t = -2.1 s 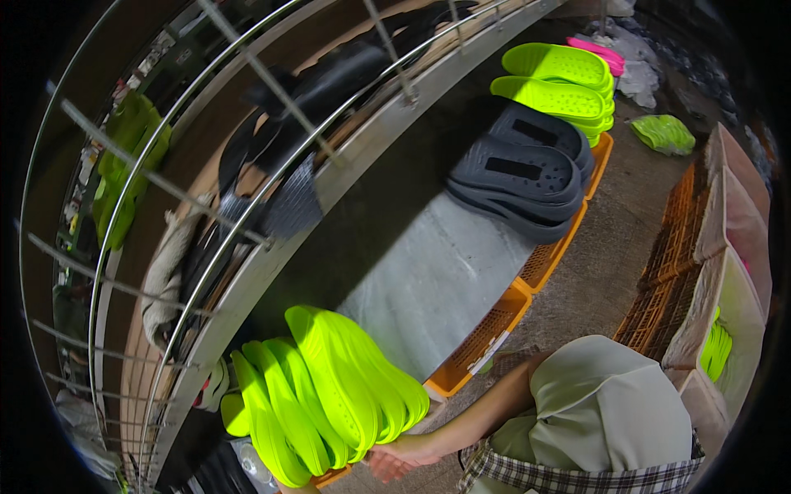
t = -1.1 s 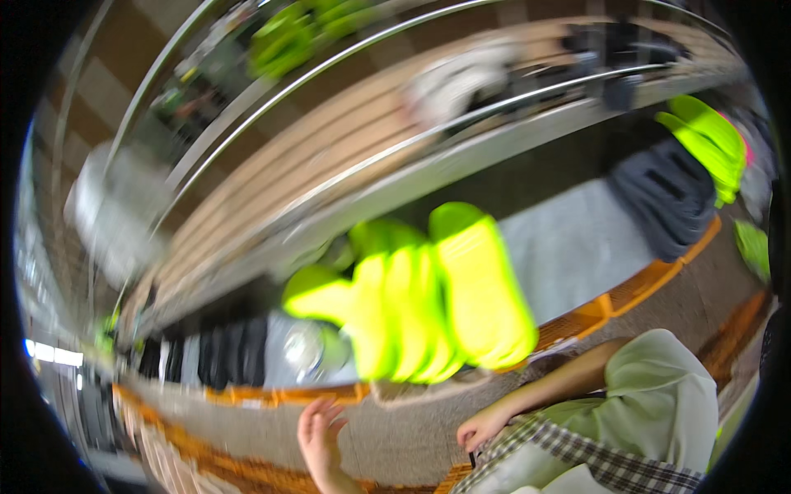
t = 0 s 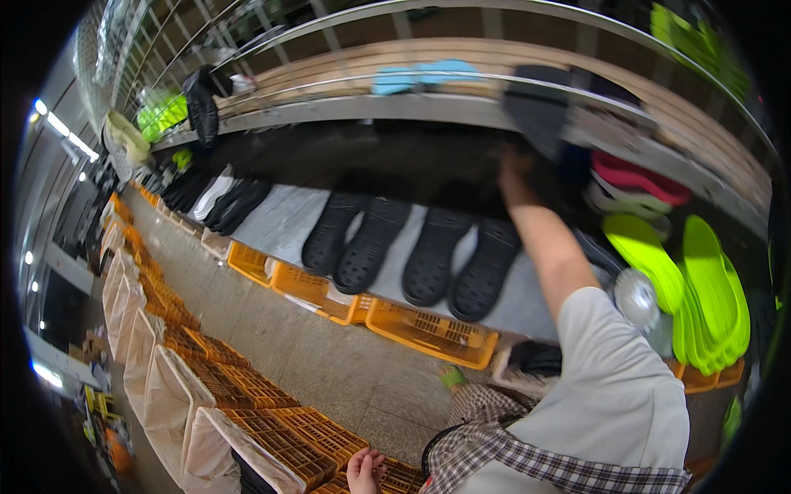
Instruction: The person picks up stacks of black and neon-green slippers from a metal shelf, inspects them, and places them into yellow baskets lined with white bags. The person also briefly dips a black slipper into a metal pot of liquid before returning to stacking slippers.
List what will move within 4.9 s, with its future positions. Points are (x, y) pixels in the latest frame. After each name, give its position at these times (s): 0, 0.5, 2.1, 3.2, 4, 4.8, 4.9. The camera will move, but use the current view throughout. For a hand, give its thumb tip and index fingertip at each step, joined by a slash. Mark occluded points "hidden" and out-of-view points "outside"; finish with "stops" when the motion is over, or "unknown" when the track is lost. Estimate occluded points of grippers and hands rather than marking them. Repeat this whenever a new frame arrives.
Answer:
stack of black slipper soles: hidden hidden (125, 370) (161, 364) (177, 367) (200, 343) (214, 335)
left hand: (368, 458)/(369, 450) (353, 408)/(357, 408) (207, 354)/(220, 340) (224, 364)/(234, 349) (227, 367)/(243, 356) (249, 362)/(232, 328) (266, 356)/(247, 318)
right hand: (503, 143)/(517, 141) (547, 114)/(547, 116) (237, 415)/(214, 354) (250, 346)/(241, 340) (245, 386)/(241, 357) (253, 379)/(273, 324) (269, 359)/(300, 309)

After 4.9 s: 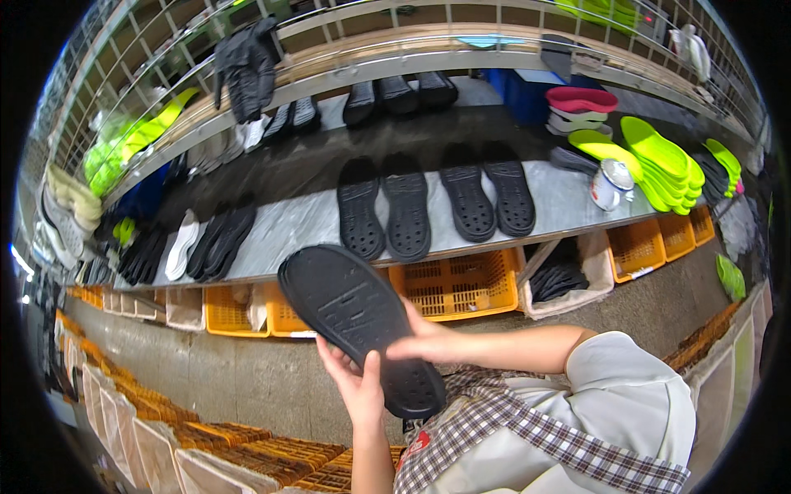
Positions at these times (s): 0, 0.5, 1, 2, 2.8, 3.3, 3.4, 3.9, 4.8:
stack of black slipper soles: (358, 327) (523, 162) (528, 172) hidden (505, 182) stops
stack of black slipper soles: (436, 90) (436, 90) (436, 90) (437, 115) (369, 142) (279, 380) (275, 390) (302, 392) (305, 391)
left hand: (377, 356)/(321, 335) (402, 357)/(391, 340) (413, 343)/(406, 327) (487, 185)/(490, 173) (505, 430)/(532, 405) (267, 400)/(262, 378) (268, 412)/(264, 384) (287, 398)/(301, 370) (295, 404)/(300, 376)
right hand: (389, 352)/(386, 288) (533, 140)/(522, 148) (532, 153)/(530, 163) (448, 103)/(459, 96) (426, 136)/(423, 139) (382, 408)/(344, 360) (378, 416)/(336, 364) (318, 399)/(305, 360) (315, 395)/(306, 367)

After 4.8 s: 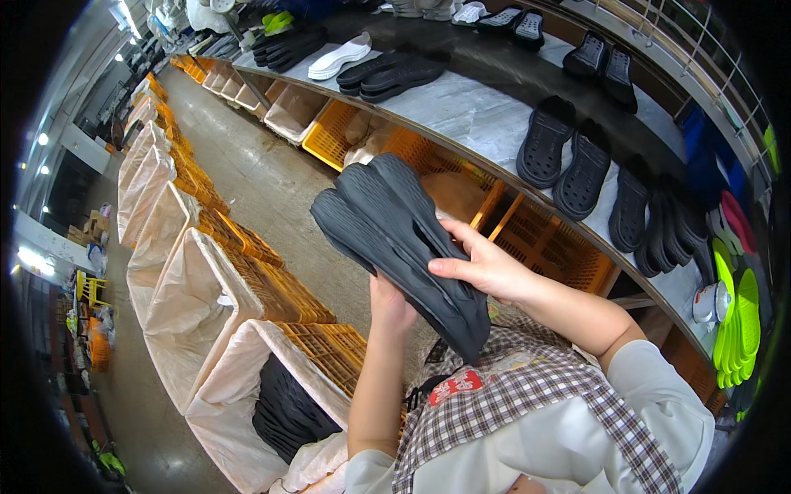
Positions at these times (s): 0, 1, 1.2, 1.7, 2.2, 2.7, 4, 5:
stack of black slipper soles: (402, 251) (404, 250) (419, 265) (417, 259) (418, 265) (429, 270) (636, 197) (651, 220)
left hand: (382, 256)/(402, 235) (421, 266)/(404, 229) (405, 256)/(413, 230) (391, 277)/(418, 260) (395, 275)/(425, 258) (419, 279)/(440, 258) (626, 170)/(612, 171) (494, 151)/(475, 135)
right hand: (432, 262)/(428, 230) (458, 293)/(445, 233) (471, 257)/(454, 233) (483, 287)/(455, 257) (487, 306)/(461, 267) (499, 329)/(484, 284) (635, 250)/(628, 245) (591, 112)/(599, 113)

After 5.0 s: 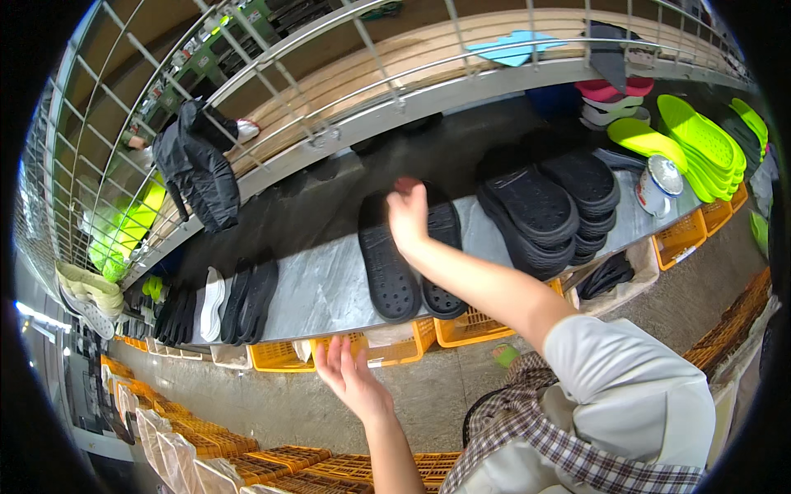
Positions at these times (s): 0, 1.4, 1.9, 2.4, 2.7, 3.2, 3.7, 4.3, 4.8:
stack of black slipper soles: hidden (365, 193) (249, 410) (230, 425) (234, 428) (246, 432) (244, 434) (252, 413) (266, 436)
left hand: (342, 354)/(323, 345) (322, 448)/(312, 438) (250, 421)/(252, 403) (238, 428)/(237, 411) (247, 429)/(254, 407) (259, 423)/(263, 404) (253, 428)/(261, 411) (271, 421)/(258, 403) (277, 435)/(256, 419)
right hand: (394, 194)/(402, 184) (403, 223)/(404, 201) (314, 439)/(293, 393) (299, 465)/(259, 427) (307, 481)/(256, 438) (316, 487)/(250, 438) (316, 482)/(263, 445) (282, 445)/(256, 412) (275, 418)/(247, 422)

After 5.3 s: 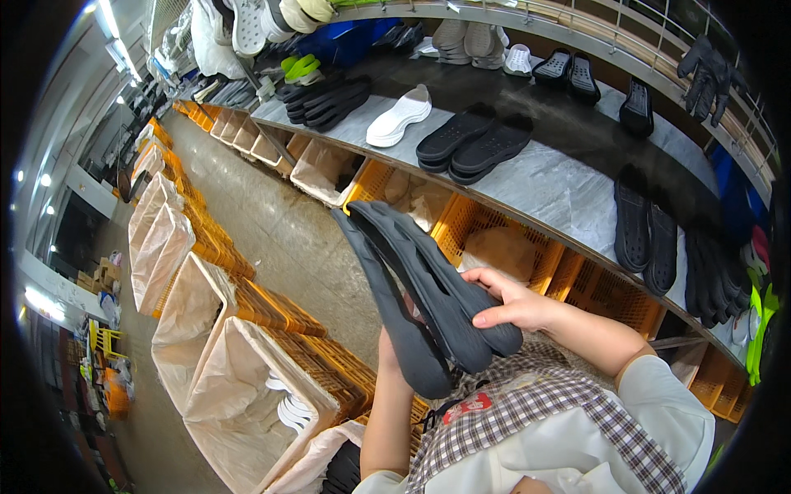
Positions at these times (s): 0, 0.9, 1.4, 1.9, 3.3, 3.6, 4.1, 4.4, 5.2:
stack of black slipper soles: (426, 296) (584, 238) (672, 247) stops
stack of black slipper soles: (637, 109) (637, 109) (637, 109) (637, 109) (460, 217) (390, 247) (391, 295) (400, 299) (396, 281)
left hand: (405, 294)/(427, 281) (589, 234)/(579, 221) (671, 245)/(663, 233) (626, 223)/(618, 198) (443, 219)/(434, 208) (374, 256)/(378, 233) (376, 287)/(407, 267) (382, 291)/(416, 272) (397, 291)/(407, 269)
right hand: (471, 322)/(455, 281) (620, 282)/(617, 256) (701, 264)/(680, 257) (671, 175)/(667, 165) (535, 279)/(540, 210) (469, 313)/(472, 261) (420, 295)/(414, 257) (420, 281)/(415, 259) (445, 337)/(436, 266)

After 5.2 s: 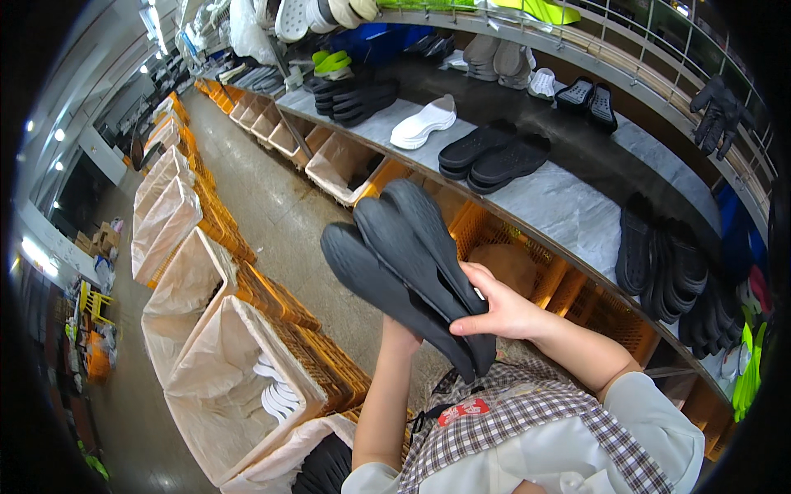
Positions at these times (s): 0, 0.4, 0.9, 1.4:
stack of black slipper soles: (412, 272) (423, 266) (480, 280) (519, 264)
left hand: (408, 284)/(418, 265) (417, 286)/(424, 266) (451, 274)/(474, 272) (484, 275)/(502, 277)
right hand: (453, 330)/(450, 263) (471, 334)/(467, 268) (530, 286)/(500, 278) (543, 324)/(528, 286)

